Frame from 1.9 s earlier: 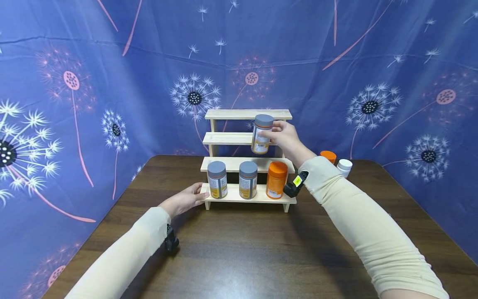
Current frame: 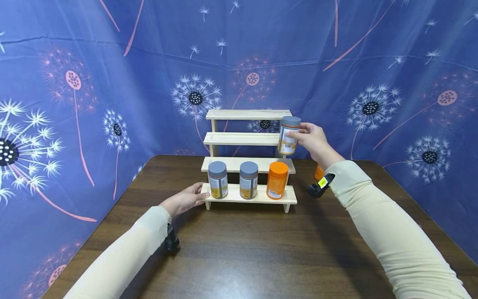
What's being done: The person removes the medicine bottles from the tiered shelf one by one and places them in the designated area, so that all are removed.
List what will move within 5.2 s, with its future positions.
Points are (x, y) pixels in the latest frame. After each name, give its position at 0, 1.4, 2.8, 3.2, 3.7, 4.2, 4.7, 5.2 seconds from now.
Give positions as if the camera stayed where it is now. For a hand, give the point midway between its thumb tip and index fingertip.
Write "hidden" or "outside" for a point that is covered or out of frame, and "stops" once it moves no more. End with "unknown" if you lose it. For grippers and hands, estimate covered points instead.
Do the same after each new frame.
gray medicine bottle with white label: (288, 135) (312, 146) (305, 160) (304, 164) stops
right hand: (297, 127) (321, 139) (314, 155) (313, 160) (313, 161) (314, 159) (316, 154) (317, 151)

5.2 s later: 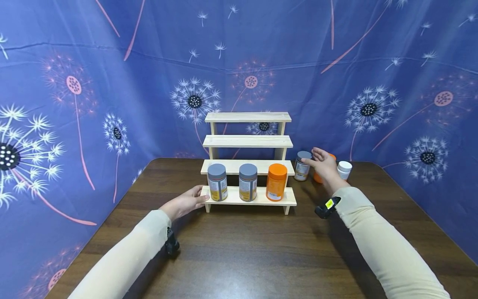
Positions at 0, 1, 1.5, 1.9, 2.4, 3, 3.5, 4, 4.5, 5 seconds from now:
orange medicine bottle: (276, 182) (276, 182) (276, 182) (276, 182) (276, 181) (276, 182) (281, 181) (287, 179) (297, 181) (308, 181)
right hand: (315, 153) (302, 154) (291, 162) (282, 170) (279, 173) (281, 173) (286, 170) (293, 168) (304, 169) (316, 171)

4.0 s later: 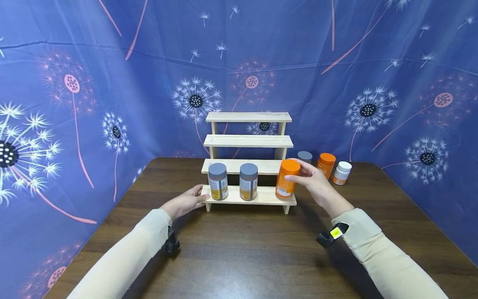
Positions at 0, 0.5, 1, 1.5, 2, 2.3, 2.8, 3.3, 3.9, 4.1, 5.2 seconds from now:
orange medicine bottle: (288, 179) (298, 181) (309, 181) (329, 186) (343, 189) (350, 190) (363, 189) (367, 188) stops
right hand: (294, 167) (305, 169) (318, 171) (337, 175) (351, 178) (358, 179) (371, 178) (378, 177) (381, 180) (381, 180) (382, 170)

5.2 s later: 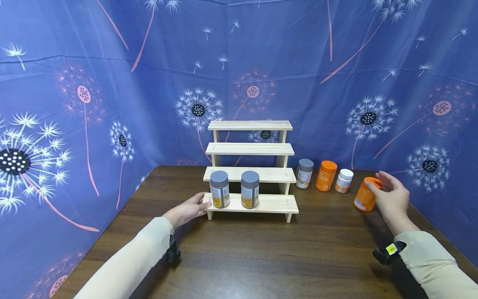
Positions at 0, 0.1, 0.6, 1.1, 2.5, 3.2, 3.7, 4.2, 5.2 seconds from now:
right hand: (382, 177) (381, 177) (369, 176) (357, 178) (315, 172) (296, 175) (284, 178) (269, 181) (255, 189)

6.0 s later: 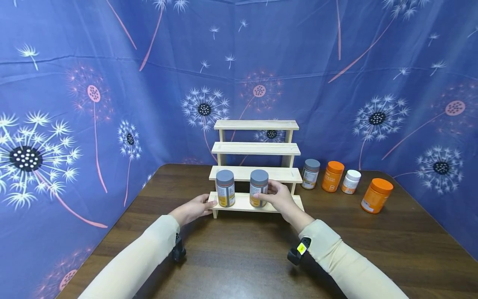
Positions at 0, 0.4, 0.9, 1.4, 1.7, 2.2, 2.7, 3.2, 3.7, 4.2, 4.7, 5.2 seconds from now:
gray medicine bottle with yellow and white label: (258, 189) (263, 187) (269, 184) (276, 183) (282, 183) (290, 185) (296, 185) (308, 181) (324, 183) (335, 186) (340, 190) (348, 192)
right hand: (262, 188) (267, 185) (274, 183) (280, 182) (285, 182) (294, 183) (301, 183) (313, 181) (330, 183) (342, 185) (349, 189) (355, 192)

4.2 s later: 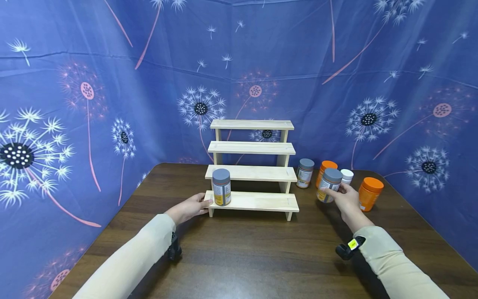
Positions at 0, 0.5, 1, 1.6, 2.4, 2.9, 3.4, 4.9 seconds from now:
gray medicine bottle with yellow and white label: (329, 185) (334, 189) (341, 191) stops
right hand: (336, 184) (343, 187) (349, 191) (351, 192) (353, 194) (356, 194) (359, 190) (341, 173)

